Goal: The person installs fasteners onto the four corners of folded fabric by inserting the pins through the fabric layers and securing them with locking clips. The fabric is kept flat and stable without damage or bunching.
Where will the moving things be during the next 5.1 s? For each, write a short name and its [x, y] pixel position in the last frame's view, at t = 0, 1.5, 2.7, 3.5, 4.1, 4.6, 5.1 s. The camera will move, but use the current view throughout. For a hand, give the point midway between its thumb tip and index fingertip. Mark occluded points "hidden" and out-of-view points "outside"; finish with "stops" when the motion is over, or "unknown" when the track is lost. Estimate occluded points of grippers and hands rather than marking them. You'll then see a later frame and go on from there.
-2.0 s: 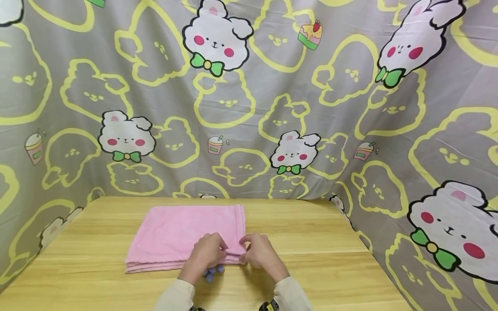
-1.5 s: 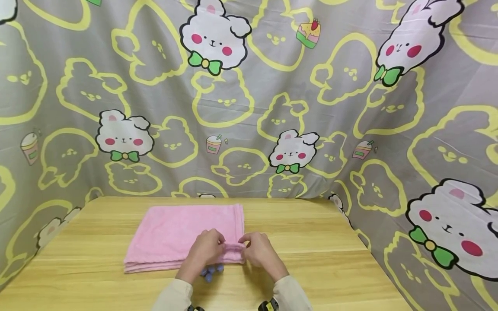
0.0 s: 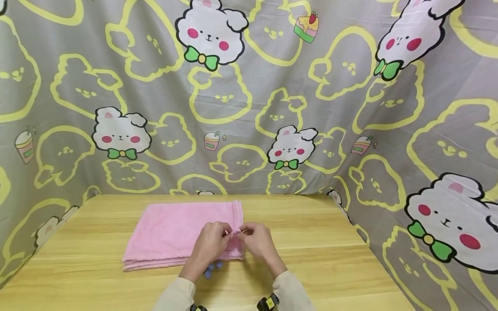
small clear fastener pin: hidden [254, 245] [235, 245] [233, 245] hidden hidden hidden
left hand: [233, 237] [218, 229] [223, 233] [228, 239] [229, 240] stops
right hand: [238, 236] [261, 253] [235, 246] stops

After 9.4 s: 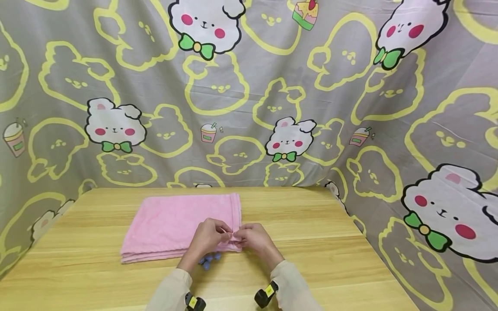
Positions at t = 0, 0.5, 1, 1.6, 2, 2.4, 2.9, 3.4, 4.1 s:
blue locking clip: [201, 261] [201, 261] [200, 261] hidden hidden hidden hidden [223, 225] [228, 228]
left hand: [230, 238] [217, 242] [198, 262] [199, 263] [199, 263] [202, 252] [215, 229] [225, 226] [227, 230]

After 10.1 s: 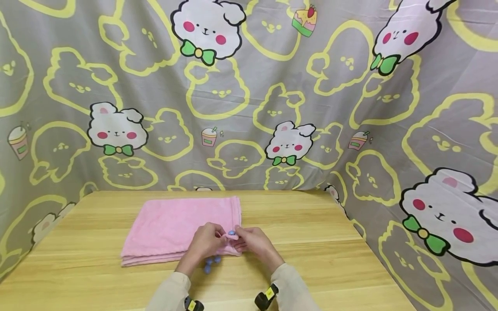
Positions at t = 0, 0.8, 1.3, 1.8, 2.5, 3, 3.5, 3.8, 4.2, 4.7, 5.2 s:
left hand: [225, 241] [191, 217] [179, 227] [194, 225] [229, 252] [228, 243] [232, 239] [231, 237] [227, 234] [222, 231] [221, 230]
right hand: [232, 235] [232, 240] [232, 240] [232, 241] [233, 244] [234, 240] [234, 237] [234, 236] [247, 230] [247, 242] [247, 245]

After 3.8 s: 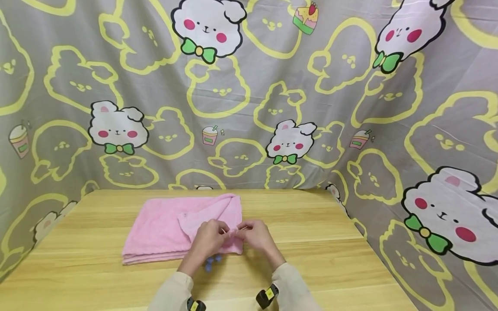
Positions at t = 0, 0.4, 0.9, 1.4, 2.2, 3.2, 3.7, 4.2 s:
left hand: [232, 236] [227, 233] [223, 229] [222, 229] [222, 230] stops
right hand: [235, 235] [247, 229] [248, 241] [248, 244] [248, 239] [252, 243] [243, 244] [235, 245]

